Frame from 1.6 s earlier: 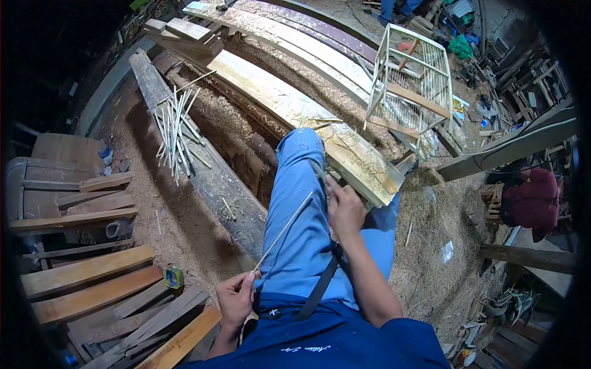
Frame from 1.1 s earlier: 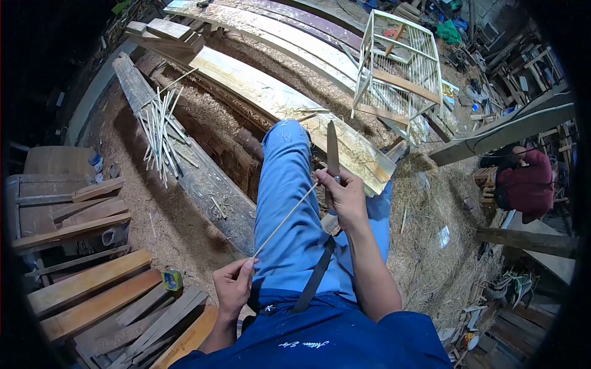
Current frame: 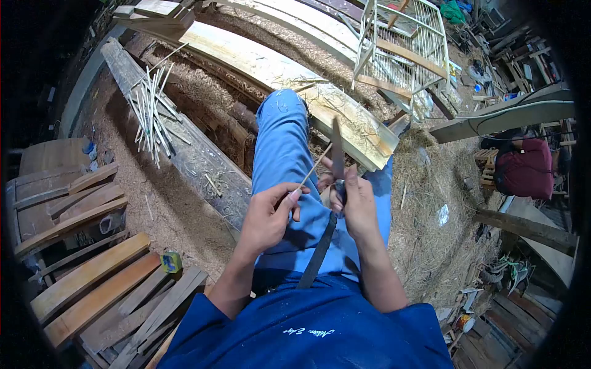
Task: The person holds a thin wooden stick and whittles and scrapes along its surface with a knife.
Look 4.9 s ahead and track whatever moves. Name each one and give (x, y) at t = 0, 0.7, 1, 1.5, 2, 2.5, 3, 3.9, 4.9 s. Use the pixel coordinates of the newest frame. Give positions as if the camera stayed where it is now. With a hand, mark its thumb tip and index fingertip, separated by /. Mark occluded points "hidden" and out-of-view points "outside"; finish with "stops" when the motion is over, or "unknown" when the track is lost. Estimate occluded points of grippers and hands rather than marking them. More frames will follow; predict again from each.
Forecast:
thin wooden stick: (304, 182) (313, 192) (313, 196) (305, 224) (300, 223) (305, 209) (308, 219) (312, 219) (315, 218)
knife: (339, 175) (326, 221) (324, 228) (329, 238) (382, 202) (334, 233) (338, 233) (362, 219) (345, 239)
left hand: (298, 192)/(307, 192) (300, 205)/(307, 213) (300, 209)/(308, 213) (303, 224)/(305, 229) (293, 232)/(298, 235) (297, 217)/(304, 215) (302, 226)/(307, 224) (304, 229)/(310, 226) (310, 224)/(315, 221)
right hand: (336, 168)/(319, 164) (323, 221)/(309, 196) (322, 227)/(306, 198) (325, 241)/(306, 213) (371, 216)/(364, 183) (335, 227)/(328, 187) (333, 232)/(314, 203) (357, 222)/(343, 188) (339, 241)/(325, 205)

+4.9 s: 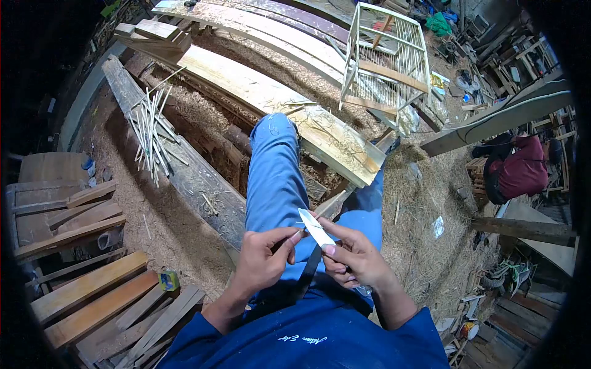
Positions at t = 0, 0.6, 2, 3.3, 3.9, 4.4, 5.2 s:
thin wooden stick: (303, 230) (304, 231) (299, 228) (290, 233) (303, 236) (295, 239) (303, 238)
knife: (331, 248) (349, 232) (349, 242) (383, 219) (331, 258) (386, 216) (332, 260)
left hand: (297, 235)/(303, 233) (296, 238)/(301, 239) (292, 234)/(298, 240) (281, 246)/(287, 246) (295, 243)/(301, 243) (290, 246)/(295, 248) (294, 246)/(299, 250)
right hand: (325, 249)/(312, 218) (349, 225)/(346, 197) (344, 241)/(335, 204) (380, 217)/(379, 184) (325, 256)/(309, 227) (385, 210)/(387, 185) (324, 261)/(309, 229)

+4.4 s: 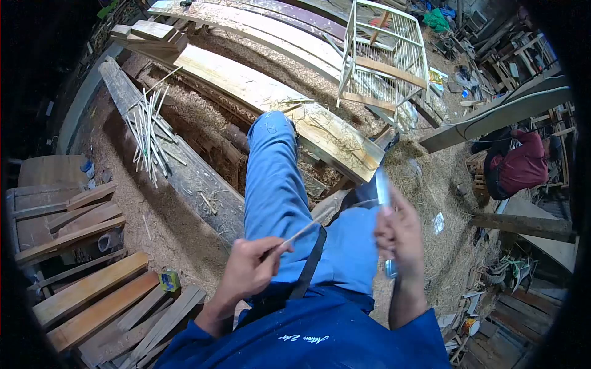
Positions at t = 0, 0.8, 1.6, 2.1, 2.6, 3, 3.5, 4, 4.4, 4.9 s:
thin wooden stick: (294, 238) (301, 237) (300, 237) (298, 236) (296, 236) (300, 237) (293, 237) (285, 233) (263, 207) (258, 201)
knife: (385, 214) (331, 259) (333, 256) (347, 248) (379, 221) (332, 256) (371, 225) (383, 207) (319, 195) (286, 184)
left hand: (289, 245)/(293, 247) (293, 245)/(298, 249) (294, 246)/(300, 242) (291, 245)/(296, 242) (289, 246)/(293, 241) (296, 245)/(300, 238) (287, 245)/(291, 241) (279, 244)/(284, 240) (261, 213)/(266, 198) (259, 201)/(262, 188)
right hand: (384, 208)/(386, 182) (322, 260)/(307, 228) (325, 259)/(311, 222) (340, 249)/(332, 210) (374, 216)/(374, 186) (323, 258)/(309, 223) (365, 224)/(360, 186) (383, 195)/(381, 169) (311, 183)/(312, 165) (286, 181)/(283, 166)

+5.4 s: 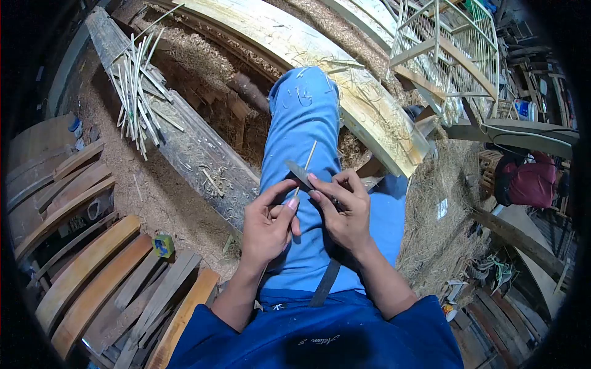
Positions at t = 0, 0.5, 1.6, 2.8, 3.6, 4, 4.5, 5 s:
thin wooden stick: (292, 202) (285, 227) (289, 205) (284, 232) (286, 230) (286, 210) (287, 232) (290, 197)
knife: (317, 191) (318, 180) (316, 184) (319, 176) (318, 177) (315, 187) (319, 175) (318, 172)
left hand: (297, 200)/(295, 183) (286, 230)/(288, 211) (297, 195)/(300, 180) (289, 227)/(290, 212) (292, 220)/(293, 209) (293, 198)/(294, 187) (290, 223)/(293, 212) (298, 179)/(297, 172)
right hand: (315, 194)/(314, 174) (314, 186)/(314, 169) (313, 188)/(314, 177) (314, 179)/(317, 172) (313, 181)/(315, 171) (309, 190)/(310, 180) (313, 179)/(315, 170) (313, 176)/(318, 169)

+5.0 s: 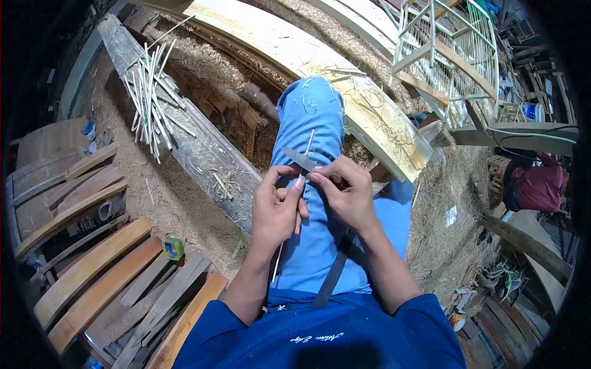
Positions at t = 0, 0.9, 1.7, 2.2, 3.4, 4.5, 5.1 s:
thin wooden stick: (294, 197) (289, 203) (287, 220) (286, 218) (290, 196) (288, 213) (289, 204)
left hand: (301, 181)/(300, 175) (299, 185)/(299, 180) (296, 208)/(296, 200) (295, 205)/(294, 196) (300, 176)/(301, 179) (293, 198)/(297, 190) (295, 185)/(299, 181)

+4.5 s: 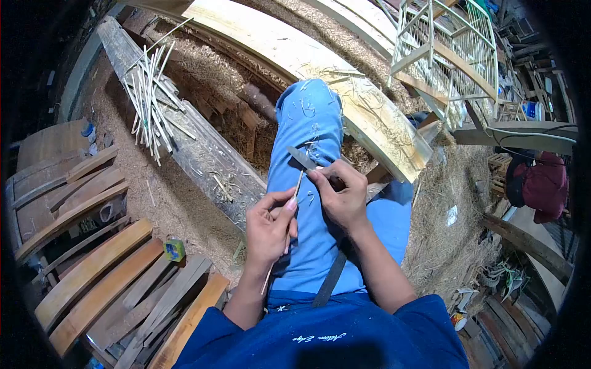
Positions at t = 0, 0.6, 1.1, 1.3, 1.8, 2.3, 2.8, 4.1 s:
thin wooden stick: (287, 215) (288, 206) (288, 208) (288, 205) (287, 225) (288, 219) (289, 204) (288, 197)
left hand: (292, 200)/(296, 193) (294, 188)/(298, 183) (293, 189)/(299, 183) (295, 187)/(299, 182) (293, 208)/(298, 200) (292, 204)/(297, 193) (297, 186)/(300, 180) (299, 180)/(299, 172)
right hand: (313, 171)/(318, 172) (309, 183)/(318, 183) (313, 182)/(320, 182) (310, 182)/(318, 183) (312, 174)/(320, 177) (311, 175)/(318, 176) (313, 180)/(320, 180) (313, 179)/(321, 174)

